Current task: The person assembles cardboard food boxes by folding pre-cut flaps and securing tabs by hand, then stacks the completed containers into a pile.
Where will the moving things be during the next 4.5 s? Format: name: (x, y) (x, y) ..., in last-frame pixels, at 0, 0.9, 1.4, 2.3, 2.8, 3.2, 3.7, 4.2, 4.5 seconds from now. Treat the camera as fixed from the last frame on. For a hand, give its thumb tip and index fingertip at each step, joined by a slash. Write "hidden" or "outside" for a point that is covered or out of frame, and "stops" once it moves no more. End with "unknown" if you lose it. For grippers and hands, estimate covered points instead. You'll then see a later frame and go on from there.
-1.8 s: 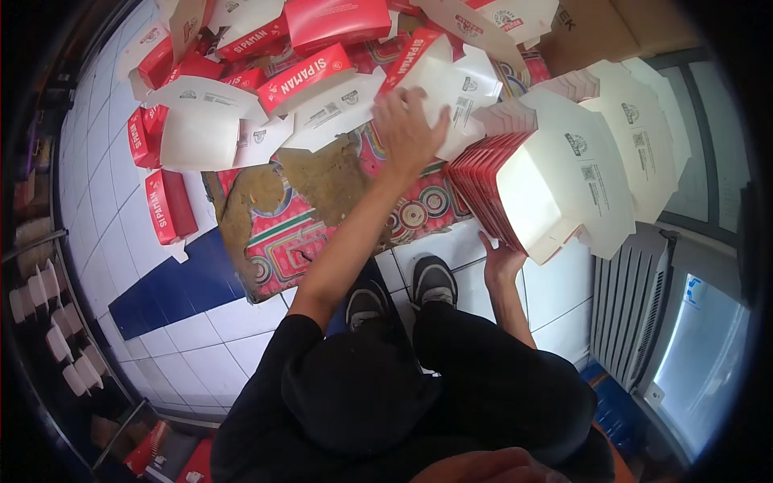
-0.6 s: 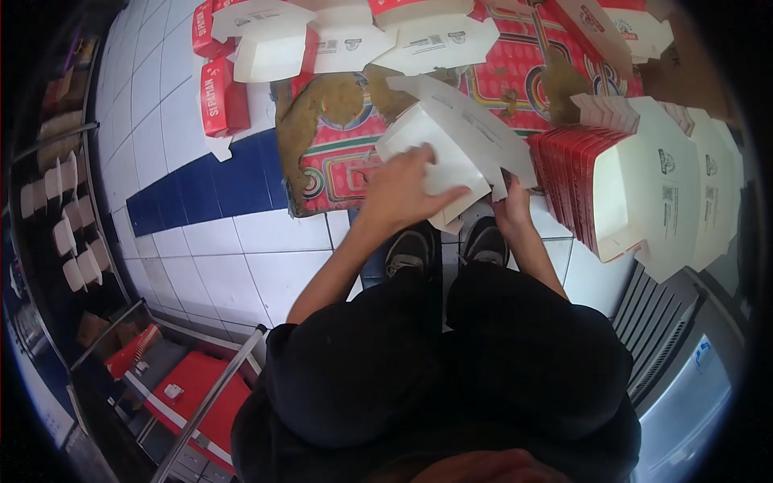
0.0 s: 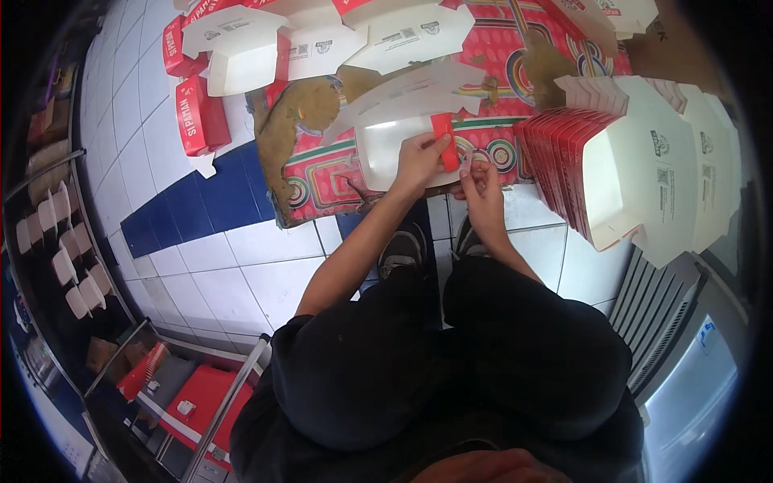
red and white food box: (405, 135) (404, 128) (402, 118) (388, 148) (386, 147) (382, 148) (437, 154) (452, 139) (458, 121)
red and white food box: (405, 24) (405, 24) (405, 24) (405, 24) (405, 24) (405, 24) (408, 15) (369, 87) (372, 107)
left hand: (446, 136)/(454, 140) (456, 137)/(461, 137) (456, 133)/(456, 132) (449, 141)/(437, 134) (443, 146)/(429, 119) (445, 161)/(435, 121) outside (382, 152)/(353, 129) (353, 148)/(325, 138)
right hand: (464, 171)/(468, 166) (458, 151)/(458, 151) (461, 88)/(467, 91) (447, 130)/(442, 119) (438, 127)/(432, 112) (444, 130)/(439, 108) (503, 150)/(500, 135) (538, 139)/(547, 113) (529, 138)/(537, 111)

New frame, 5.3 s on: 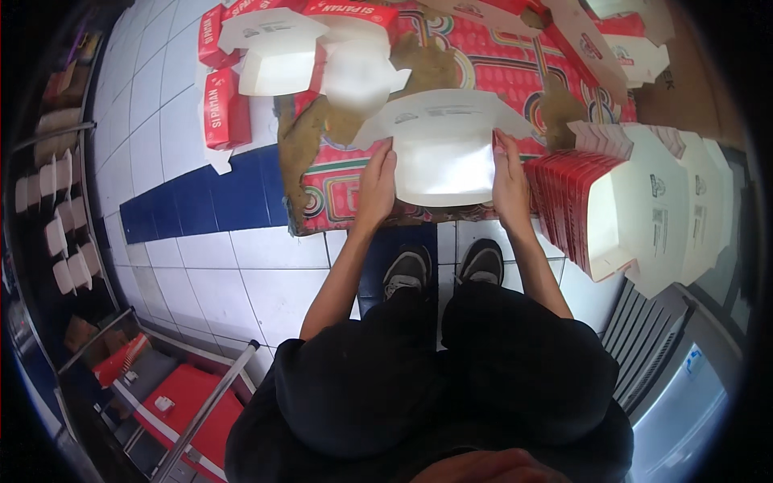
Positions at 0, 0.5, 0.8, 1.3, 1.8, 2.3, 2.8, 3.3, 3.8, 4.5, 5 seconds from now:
red and white food box: (443, 151) (446, 156) (442, 155) (440, 153) (439, 151) (435, 146) (440, 138) (438, 138) (433, 127) (445, 129) (446, 134)
left hand: (392, 153)/(389, 140) (398, 159)/(391, 143) (394, 160)/(388, 143) (391, 156)/(383, 141) (389, 156)/(383, 144) (485, 162)/(474, 165) (481, 145)/(483, 152) (482, 152)/(480, 158) (477, 174)/(476, 156) (403, 131)/(388, 123) (397, 142)/(390, 140)
right hand: (501, 150)/(499, 131) (500, 157)/(493, 139) (497, 149)/(487, 135) (491, 151)/(483, 138) (496, 160)/(481, 141) (496, 155)/(486, 146) (498, 188)/(507, 173) (494, 167)/(493, 167) (499, 154)/(492, 154) (495, 140)/(502, 134) (496, 139)/(499, 128)

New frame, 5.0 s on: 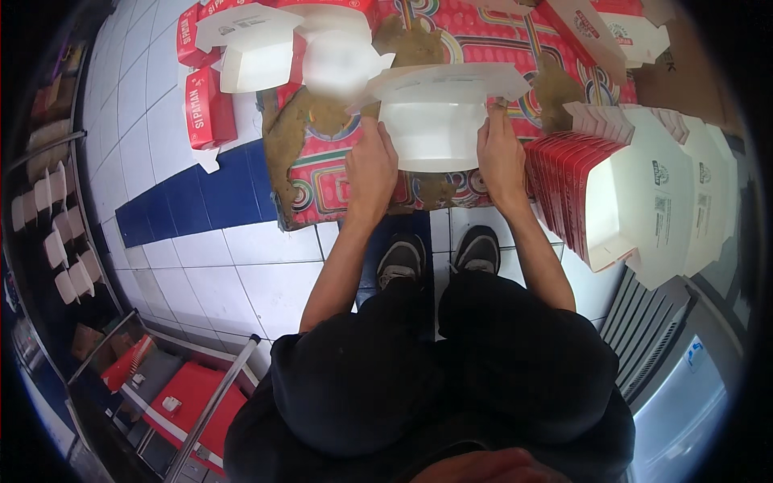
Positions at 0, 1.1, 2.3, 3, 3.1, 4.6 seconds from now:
red and white food box: (341, 48) (341, 48) (341, 48) (328, 10) (369, 3) (435, 121)
left hand: (384, 129)/(377, 127) (394, 135)/(391, 120) (353, 131)/(350, 134) outside (330, 39)/(346, 6) (377, 123)/(380, 110)
right hand: (489, 122)/(492, 110) (488, 124)/(493, 116) (500, 130)/(502, 121) (531, 151)/(527, 129) (546, 150)/(533, 125) (494, 103)/(502, 99)

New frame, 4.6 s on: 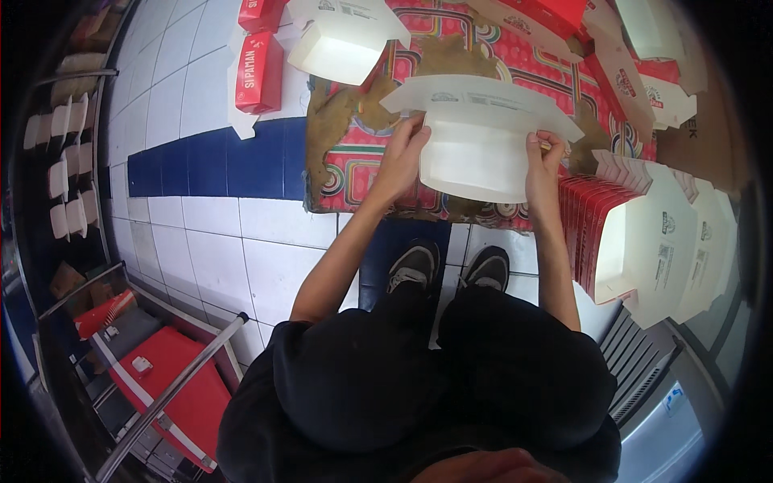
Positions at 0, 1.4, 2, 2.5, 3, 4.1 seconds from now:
red and white food box: (341, 39) (341, 39) (342, 37) (461, 158) (494, 127) (488, 135)
left hand: (425, 129)/(428, 119) (428, 129)/(429, 117) (354, 80)/(340, 69) (493, 241)/(513, 236) (414, 117)/(415, 115) (281, 99)/(272, 116)
right hand: (534, 134)/(539, 133) (532, 152)/(534, 145) (538, 166)/(543, 157) (553, 164)/(532, 141) (552, 138)/(550, 129) (539, 151)/(546, 141)

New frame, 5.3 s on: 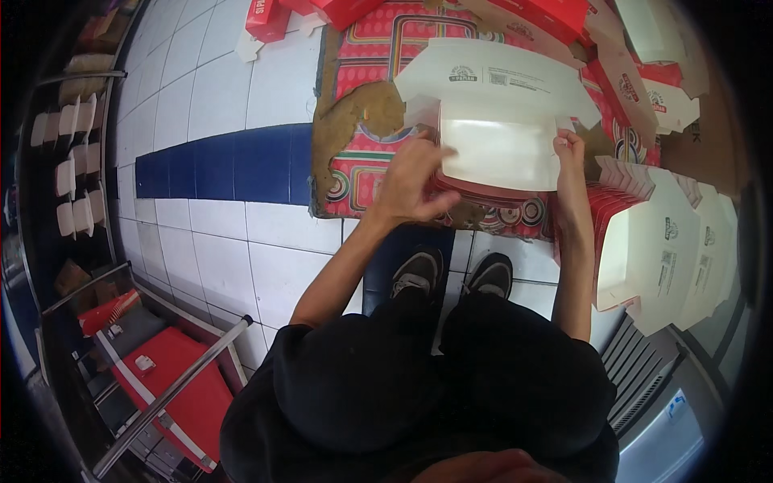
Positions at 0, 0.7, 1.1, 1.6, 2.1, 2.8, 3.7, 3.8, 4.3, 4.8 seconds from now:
red and white food box: (498, 127) (487, 148) (487, 151) (494, 154) (494, 154) hidden hidden hidden hidden hidden
red and white food box: (537, 22) (537, 22) (537, 22) (537, 22) outside (523, 156) (489, 139) (487, 144) (488, 160) (488, 168)
left hand: (454, 180)/(447, 154) (437, 144)/(431, 124) (422, 143)/(423, 134) (466, 21)/outside outside (425, 95)/(431, 122) (431, 143)/(430, 134) (431, 147)/(427, 134) (431, 154)/(426, 139) (353, 114)/(361, 119)
right hand: (560, 137)/(554, 130) (543, 158)/(535, 148) (538, 152)/(534, 155) (545, 182)/(552, 168) (557, 162)/(580, 133) (602, 172)/(582, 136) (549, 153)/(551, 146) (547, 156)/(543, 152) (549, 166)/(542, 156) (541, 168)/(545, 166)

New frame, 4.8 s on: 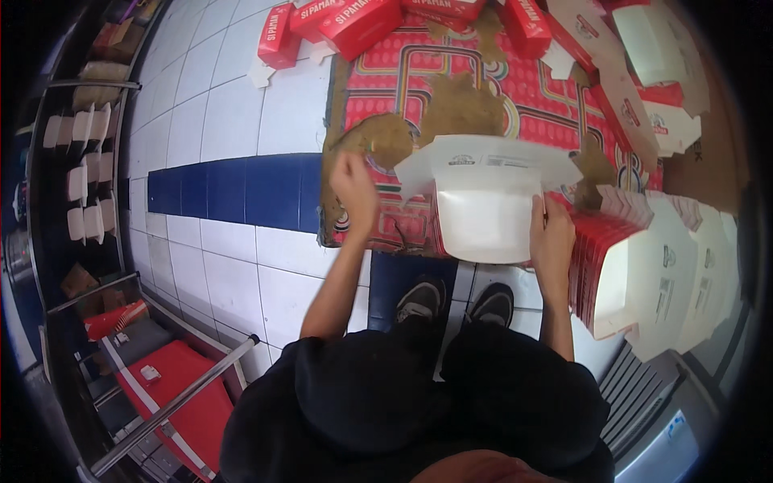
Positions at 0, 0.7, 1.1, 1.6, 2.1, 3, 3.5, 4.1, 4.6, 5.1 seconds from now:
red and white food box: (362, 25) (322, 18) (544, 217) (513, 202) (487, 192) (470, 195) (459, 201) (455, 216) (433, 184) hidden
red and white food box: (529, 29) (529, 29) (529, 29) (529, 29) (529, 29) (529, 29) (530, 40) (530, 95) (529, 262) (450, 205)
left hand: (358, 151)/(365, 154) (296, 36)/(251, 21) (451, 281)/(476, 294) (463, 272)/(480, 273) (427, 192)/(430, 177) (409, 209)/(403, 177) (403, 219)/(395, 187) (406, 217)/(394, 194) (406, 204)/(402, 190) (397, 206)/(402, 188)
right hand: (538, 201)/(543, 197) (560, 218)/(562, 202) (610, 216)/(577, 197) (578, 189)/(559, 180) (547, 181)/(543, 170) (608, 119)/(598, 114) (546, 47)/(528, 55) (583, 129)/(596, 102) (586, 209)/(566, 194) (524, 193)/(522, 167)

